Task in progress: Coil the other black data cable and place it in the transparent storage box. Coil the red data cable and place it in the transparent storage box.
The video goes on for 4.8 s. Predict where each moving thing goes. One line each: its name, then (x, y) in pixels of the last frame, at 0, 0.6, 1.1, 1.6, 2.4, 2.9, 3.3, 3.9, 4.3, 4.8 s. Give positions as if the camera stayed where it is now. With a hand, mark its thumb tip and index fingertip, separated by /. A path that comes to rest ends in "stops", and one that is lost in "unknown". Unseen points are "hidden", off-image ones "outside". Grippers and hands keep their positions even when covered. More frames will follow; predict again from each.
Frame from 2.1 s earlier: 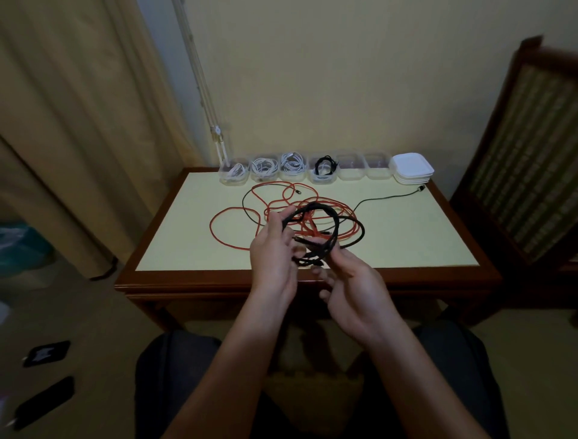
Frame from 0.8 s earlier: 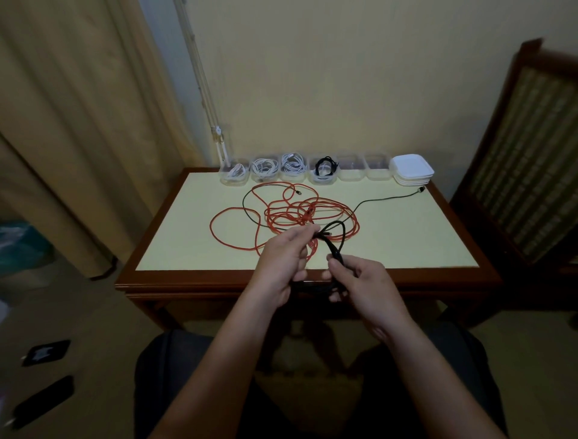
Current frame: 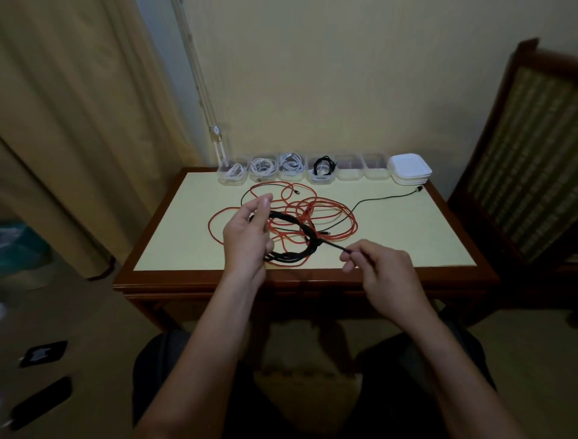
coiled black data cable: (293, 237) (312, 231) (320, 235) (334, 242) (314, 253) (327, 249) (344, 240) (353, 188) (353, 156) (346, 166)
left hand: (266, 203)/(272, 197) (274, 208)/(292, 202) (294, 216)/(305, 206) (314, 230)/(315, 219) (293, 224)/(310, 227) (306, 238)/(316, 239) (318, 225)/(301, 215) (304, 214)/(289, 201) stops
right hand: (355, 252)/(343, 258) (334, 253)/(330, 244) (328, 244)/(326, 240) (348, 244)/(333, 239) (335, 266)/(327, 247) (349, 254)/(343, 247) (363, 247)/(359, 241) (371, 191)/(368, 183) (367, 156)/(361, 151) (353, 165)/(354, 168)

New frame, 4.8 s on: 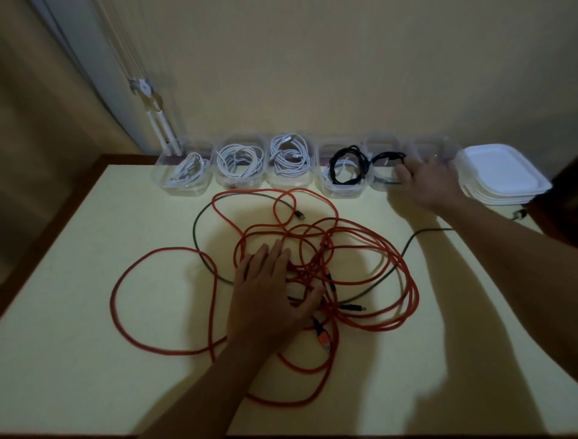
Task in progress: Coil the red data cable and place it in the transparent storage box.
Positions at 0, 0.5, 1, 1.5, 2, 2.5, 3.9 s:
long red data cable: (303, 272) (303, 272) (314, 276) (348, 277) (426, 353) hidden hidden
left hand: (318, 285)/(288, 246) (299, 273)/(290, 247) (306, 283)/(297, 266) (338, 237)/(326, 228) (466, 249)/(442, 245) unknown
right hand: (405, 167)/(403, 169) (376, 251)/(369, 236) (368, 295)/(362, 280) (487, 114)/(466, 130) unknown

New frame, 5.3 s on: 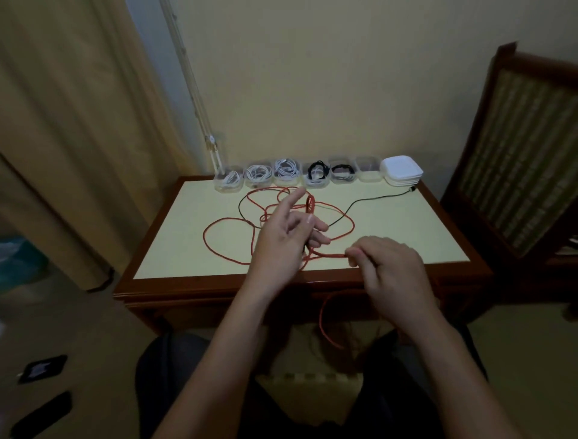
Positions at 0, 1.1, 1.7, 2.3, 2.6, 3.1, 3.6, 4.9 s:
long red data cable: (310, 244) (314, 232) (306, 224) (297, 227) (281, 225) (280, 225) (322, 251) (280, 232)
left hand: (309, 215)/(303, 186) (310, 212)/(337, 216) (298, 216)/(319, 215) (280, 221)/(297, 215) (247, 215)/(265, 204) (259, 216)/(266, 206) (314, 232)/(333, 227) (250, 209)/(268, 197)
right hand: (351, 249)/(353, 264) (343, 214)/(338, 241) (324, 215)/(325, 242) (323, 229)/(317, 241) (341, 239)/(340, 248) (328, 255)/(331, 268) (331, 221)/(330, 229) (353, 228)/(354, 249)

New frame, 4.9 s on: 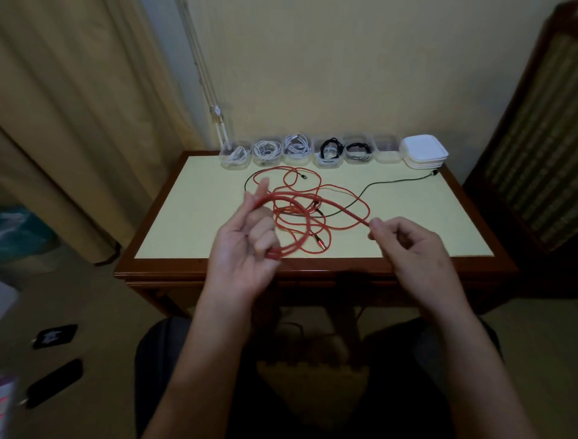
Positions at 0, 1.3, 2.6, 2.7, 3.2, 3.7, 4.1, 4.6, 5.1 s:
long red data cable: (287, 223) (339, 266) (344, 257) (339, 252) (234, 218) (284, 227) (341, 261) (347, 266) (349, 268)
left hand: (253, 195)/(275, 181) (325, 236)/(347, 231) (329, 213)/(341, 232) (319, 210)/(340, 217) (192, 206)/(213, 187) (261, 205)/(261, 188) (323, 228)/(343, 226) (338, 224)/(359, 235) (335, 225)/(358, 258)
right hand: (373, 222)/(372, 244) (363, 226)/(361, 261) (357, 217)/(340, 244) (357, 217)/(347, 248) (399, 233)/(402, 239) (356, 242)/(359, 265) (370, 218)/(359, 246) (362, 217)/(339, 240) (362, 220)/(336, 237)

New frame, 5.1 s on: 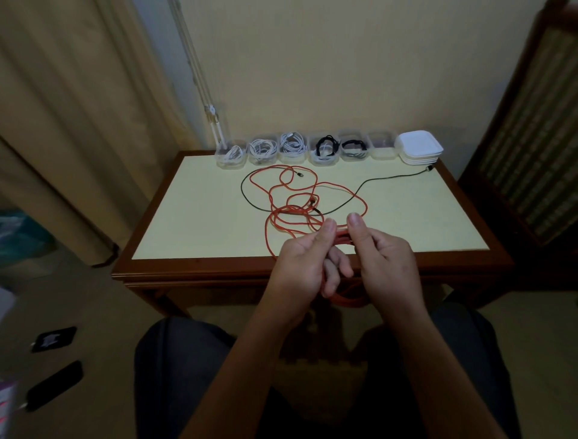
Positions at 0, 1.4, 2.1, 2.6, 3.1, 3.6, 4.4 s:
long red data cable: (345, 262) (245, 221) (340, 260) (344, 257) (344, 257) (259, 213) (302, 225)
left hand: (330, 220)/(353, 252) (213, 197)/(227, 191) (327, 219)/(353, 216) (326, 219)/(345, 239) (333, 218)/(358, 216) (220, 192)/(244, 180) (292, 207)/(294, 185)
right hand: (356, 215)/(332, 232) (357, 256)/(360, 261) (362, 211)/(339, 237) (364, 215)/(338, 243) (359, 213)/(331, 220) (374, 229)/(381, 247) (331, 247)/(335, 268)

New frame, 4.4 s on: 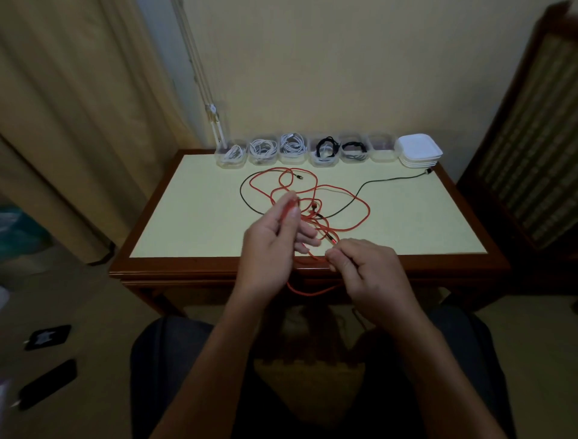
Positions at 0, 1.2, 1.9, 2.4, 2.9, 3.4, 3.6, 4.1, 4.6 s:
long red data cable: (303, 226) (313, 245) (226, 201) (263, 217) (281, 226) (249, 211) (277, 218) (329, 255) (330, 259)
left hand: (292, 209)/(294, 186) (305, 207)/(317, 208) (187, 170)/(198, 168) (234, 184)/(245, 184) (253, 192)/(270, 191) (211, 186)/(227, 177) (259, 190)/(265, 177) (322, 217)/(340, 218) (324, 214)/(339, 216)
right hand: (331, 249)/(335, 270) (322, 221)/(329, 243) (361, 262)/(360, 257) (339, 258)/(336, 261) (320, 237)/(309, 247) (355, 256)/(355, 267) (333, 249)/(336, 260) (349, 214)/(349, 236) (338, 216)/(345, 254)

